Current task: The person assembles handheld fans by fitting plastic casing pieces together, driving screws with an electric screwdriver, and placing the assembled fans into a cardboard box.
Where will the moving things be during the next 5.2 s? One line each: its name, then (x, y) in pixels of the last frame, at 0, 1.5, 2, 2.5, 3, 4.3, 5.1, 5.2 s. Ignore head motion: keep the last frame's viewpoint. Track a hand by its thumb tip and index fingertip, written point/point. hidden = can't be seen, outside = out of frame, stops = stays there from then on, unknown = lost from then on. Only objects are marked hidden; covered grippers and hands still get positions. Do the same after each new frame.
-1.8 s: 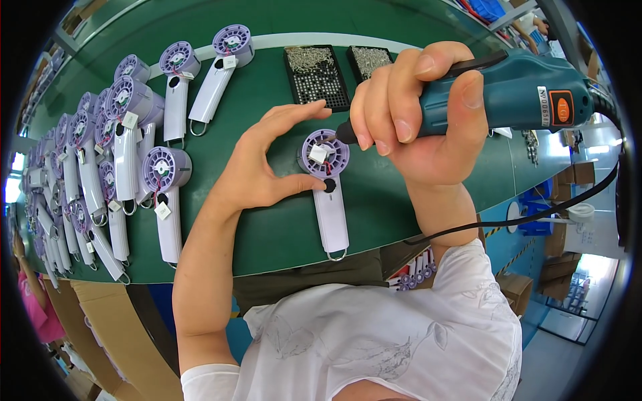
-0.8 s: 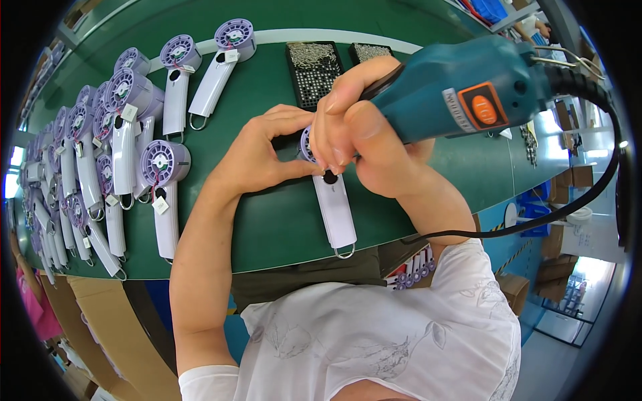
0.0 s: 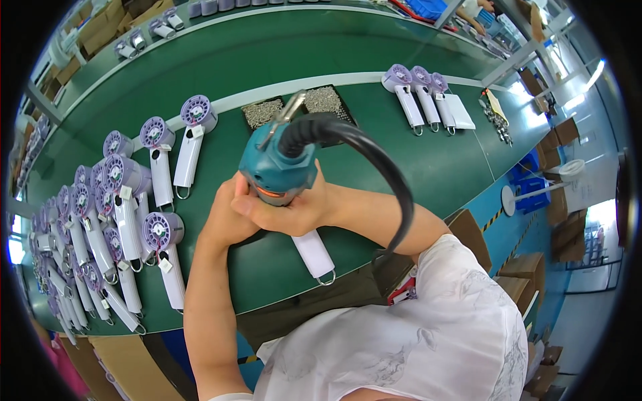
teal electric screwdriver: (278, 165) (355, 67) (355, 65) (379, 98) (358, 97) (310, 123) (305, 75) (304, 76)
lilac handheld fan: (306, 241) (300, 228) stops
left hand: (275, 205)/(274, 181) (283, 223)/(282, 174) (287, 220)/(273, 183) stops
right hand: (242, 208)/(246, 203) (325, 58)/(322, 66) (325, 58)/(325, 66) (363, 88)/(322, 88) (316, 108)/(291, 106) (266, 144)/(265, 138) (268, 80)/(267, 91) (268, 82)/(267, 92)

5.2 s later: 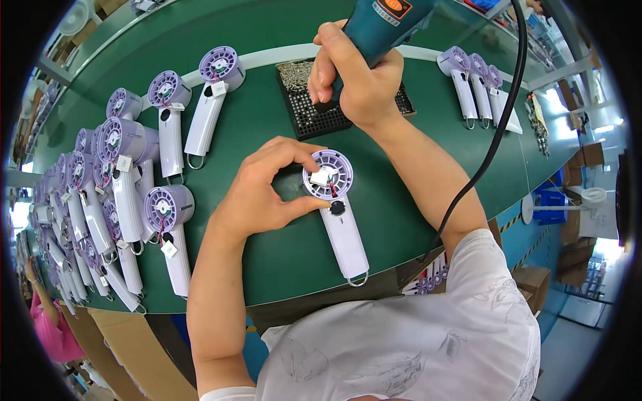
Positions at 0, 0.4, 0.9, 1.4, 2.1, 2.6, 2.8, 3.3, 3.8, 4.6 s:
teal electric screwdriver: (371, 35) (359, 41) (499, 81) (477, 125) (430, 131) (410, 134) (552, 231) (422, 190) (422, 180) (438, 190)
lilac handheld fan: (339, 217) (338, 217) (341, 218) (340, 219) (344, 216) (332, 215) (332, 210) (334, 210) (337, 208) (457, 82)
left hand: (327, 204)/(315, 170) (325, 201)/(314, 171) (326, 199)/(315, 166) (325, 199)/(312, 166) (332, 200)/(317, 164) (316, 195)/(306, 164) (315, 191)/(305, 160) (320, 190)/(311, 140) (324, 189)/(313, 142) (323, 169)/(308, 137)
right hand: (323, 33)/(318, 47) (305, 45)/(309, 61) (494, 52)/(434, 34) (424, 101)/(389, 90) (374, 130)/(375, 127) (328, 155)/(330, 143) (450, 188)/(439, 146) (419, 173)/(414, 159) (427, 160)/(417, 140) (448, 99)/(460, 99)

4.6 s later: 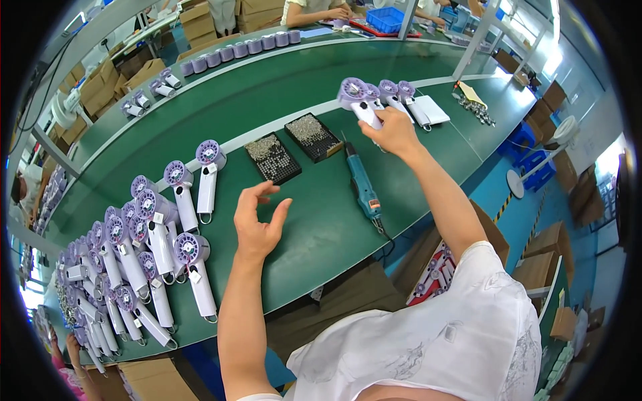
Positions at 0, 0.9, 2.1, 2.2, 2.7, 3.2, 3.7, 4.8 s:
teal electric screwdriver: (361, 182) (361, 182) (361, 182) (361, 182) (361, 182) (361, 182) (394, 143) (276, 119)
lilac handheld fan: (208, 178) (210, 177) (271, 224) (272, 224) (267, 254) (238, 202) (231, 180) (238, 185)
left hand: (287, 202)/(271, 183) (211, 185)/(202, 183) (277, 241)/(278, 213) (282, 243)/(280, 215) (300, 279)/(293, 246) (256, 210)/(263, 210) (248, 184)/(252, 193) (256, 191)/(258, 198)
right hand: (363, 126)/(375, 121) (341, 146)/(338, 140) (316, 264)/(307, 240) (316, 264)/(308, 238) (312, 281)/(319, 250) (374, 180)/(353, 170) (378, 143)/(376, 114) (265, 102)/(266, 117)

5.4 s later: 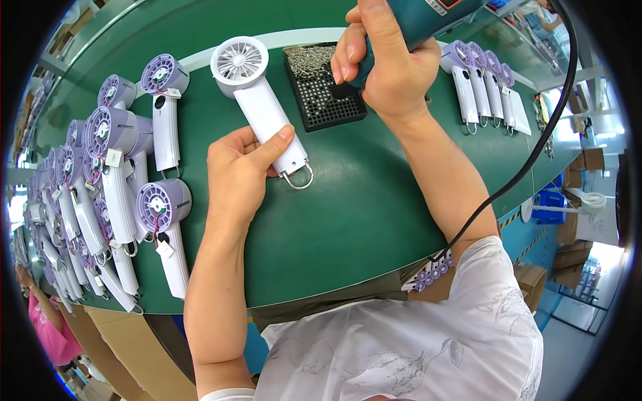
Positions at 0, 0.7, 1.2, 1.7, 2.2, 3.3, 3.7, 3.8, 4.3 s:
teal electric screwdriver: (409, 25) (485, 91) (437, 137) (407, 172) (411, 187) (571, 188) (553, 170) (543, 186) (450, 67)
lilac handheld fan: (261, 110) (259, 109) (262, 107) (288, 104) (294, 103) (249, 106) stops
left hand: (291, 128)/(285, 132) (288, 126)/(286, 135) (291, 122)/(288, 133) (307, 130)/(297, 135) (312, 127)/(300, 137) (277, 126)/(279, 127) (279, 129)/(278, 126) (280, 129)/(279, 126) (274, 131)/(276, 125)
right hand: outside/(352, 20) (524, 63)/(424, 36) (490, 120)/(367, 88) (394, 146)/(359, 123) (375, 133)/(356, 128) (588, 146)/(540, 115) (562, 114)/(506, 99) (560, 121)/(499, 109) (566, 64)/(347, 3)

